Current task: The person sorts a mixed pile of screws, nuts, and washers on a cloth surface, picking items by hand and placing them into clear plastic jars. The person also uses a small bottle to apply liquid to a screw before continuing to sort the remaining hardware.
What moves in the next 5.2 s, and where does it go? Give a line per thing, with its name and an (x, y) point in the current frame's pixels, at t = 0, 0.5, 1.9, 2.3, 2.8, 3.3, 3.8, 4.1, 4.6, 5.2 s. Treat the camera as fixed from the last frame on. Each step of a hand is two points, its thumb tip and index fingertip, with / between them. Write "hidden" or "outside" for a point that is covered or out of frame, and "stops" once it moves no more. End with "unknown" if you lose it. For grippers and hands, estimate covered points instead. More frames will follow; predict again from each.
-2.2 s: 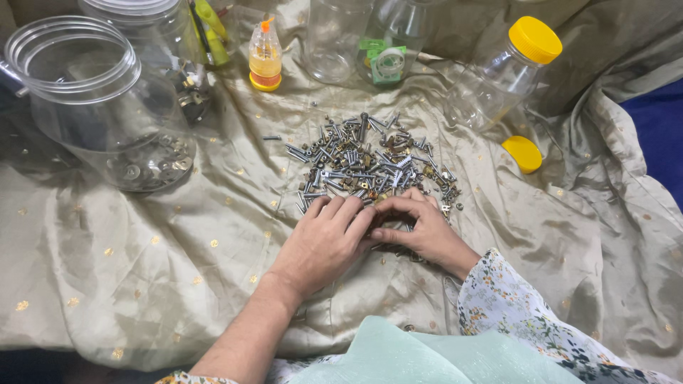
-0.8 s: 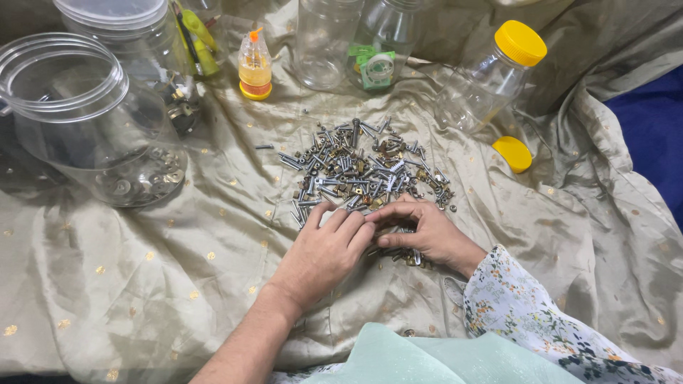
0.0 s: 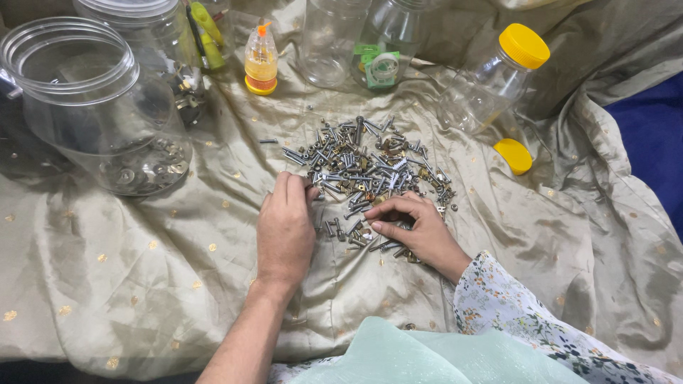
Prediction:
large clear jar with washers: (105, 113) (105, 113) (105, 113) (105, 113) (105, 113) (119, 105) (133, 96) (237, 107) (278, 118) (282, 116)
small copper metal piece: hidden hidden hidden hidden hidden (136, 5) (187, 38) (214, 56) (255, 83) hidden
left hand: (315, 189)/(307, 188) (152, 67)/(145, 61) (345, 226)/(339, 213) (355, 215)/(345, 198) (370, 210)/(364, 198) (160, 78)/(138, 48) (182, 127)/(176, 102) (267, 126)/(270, 108) (318, 149)/(287, 120) (316, 145)/(284, 108)
right hand: (375, 229)/(371, 217) (374, 229)/(370, 218) (372, 212)/(369, 196) (373, 208)/(371, 197) (380, 205)/(372, 213) (380, 199)/(371, 206) (383, 162)/(378, 139) (390, 156)/(392, 137) (336, 77)/(343, 43) (310, 152)/(291, 119)

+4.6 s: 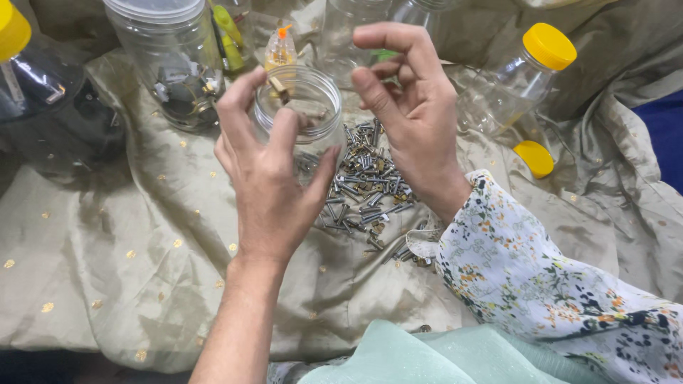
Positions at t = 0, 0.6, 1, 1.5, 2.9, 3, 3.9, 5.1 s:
large clear jar with washers: (300, 123) (303, 119) (303, 118) (303, 123) (300, 129) (300, 128) (333, 139) (119, 136)
clear jar with mixed plastic and metal parts: (173, 64) (173, 64) (173, 64) (173, 64) (173, 64) (173, 64) (173, 64) (188, 70)
translucent white jar lid: (156, 6) (156, 6) (156, 6) (156, 6) (156, 6) (156, 6) (156, 6) (173, 15)
white plastic wall plug: hidden hidden hidden hidden (465, 193) (468, 196) (435, 148) (436, 212)
left hand: (340, 154)/(310, 126) (337, 150)/(307, 114) (337, 147)/(306, 115) (339, 154)/(308, 117) (339, 164)/(309, 137) (339, 165)/(309, 137) (370, 173)/(333, 158) (115, 19)/(110, 17)
right hand: (360, 84)/(368, 50) (328, 154)/(310, 121) (366, 120)/(365, 111) (352, 132)/(366, 97) (470, 183)/(470, 173) (473, 184)/(472, 175) (443, 151)/(433, 144) (422, 188)/(412, 186)

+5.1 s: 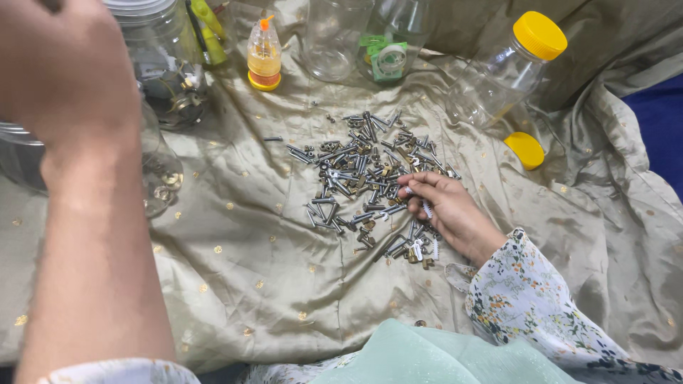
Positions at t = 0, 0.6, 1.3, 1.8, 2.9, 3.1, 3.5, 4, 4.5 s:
clear jar with mixed plastic and metal parts: (160, 66) (221, 94) (375, 148) (379, 150) (345, 184) (303, 202) (283, 212) stops
translucent white jar lid: (137, 7) (223, 23) (388, 29) (354, 52) (266, 108) (204, 118) (205, 116) (210, 105) (204, 107)
white plastic wall plug: (426, 209) (424, 207) (431, 170) (440, 113) hidden hidden hidden hidden hidden
left hand: (73, 12)/(67, 10) (247, 78)/(207, 1) (455, 65)/outside (394, 35)/(360, 6) (307, 90)/(315, 63) (242, 97)/(263, 68) (241, 90)/(228, 83) (250, 76)/(217, 55) (244, 79)/(215, 67)
right hand: (412, 185)/(401, 183) (409, 181)/(397, 176) (334, 189)/(386, 112) (401, 104)/(444, 71) (441, 258)/(425, 250) (448, 267)/(426, 255) (442, 265)/(441, 245) (411, 263)/(411, 243) (416, 263)/(412, 241)

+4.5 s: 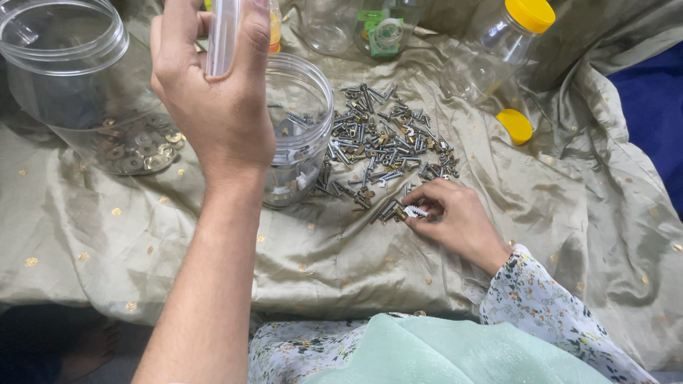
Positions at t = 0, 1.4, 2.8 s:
translucent white jar lid: (222, 37) (235, 34) (228, 21)
small white plastic pieces: (415, 212) hidden (339, 49)
left hand: (262, 4)/(232, 1) (270, 4)/(249, 1) outside
right hand: (411, 222)/(408, 202) (455, 204)/(447, 200) (332, 74)/(303, 7)

